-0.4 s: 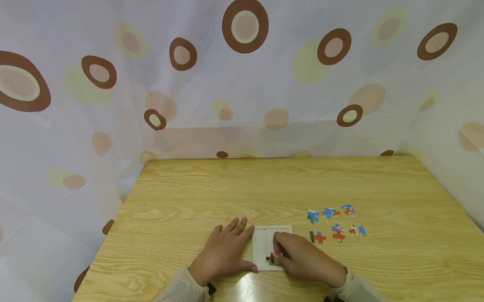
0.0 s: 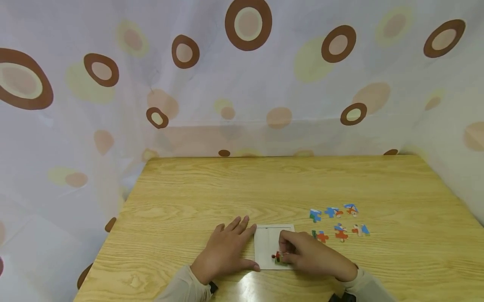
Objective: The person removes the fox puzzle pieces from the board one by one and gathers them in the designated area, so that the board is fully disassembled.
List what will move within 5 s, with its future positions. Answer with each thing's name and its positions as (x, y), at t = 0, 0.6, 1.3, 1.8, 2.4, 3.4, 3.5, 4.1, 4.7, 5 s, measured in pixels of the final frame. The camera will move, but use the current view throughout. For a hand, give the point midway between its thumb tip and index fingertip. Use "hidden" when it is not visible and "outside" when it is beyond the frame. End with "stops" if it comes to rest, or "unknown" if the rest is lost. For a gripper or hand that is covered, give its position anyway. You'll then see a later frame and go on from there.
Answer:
red and green fox-legs puzzle piece: (278, 257) (307, 249) (331, 242) (347, 251) (347, 256) hidden hidden hidden hidden (349, 256)
right hand: (285, 251) (313, 244) (337, 238) (348, 245) (349, 248) (308, 235) (304, 236) (294, 248) (293, 257) (292, 255)

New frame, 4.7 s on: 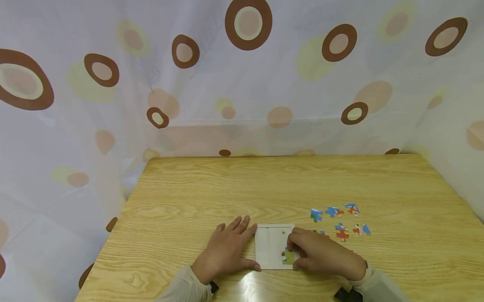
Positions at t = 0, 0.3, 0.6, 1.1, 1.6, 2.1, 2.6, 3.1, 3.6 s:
green corner puzzle piece with blue tab: (289, 258) (289, 257) (289, 256) (287, 257) (292, 252) (315, 248) (335, 245) (362, 238) (371, 250)
right hand: (294, 257) (292, 255) (292, 254) (290, 247) (295, 244) (317, 238) (336, 235) (361, 231) (371, 241)

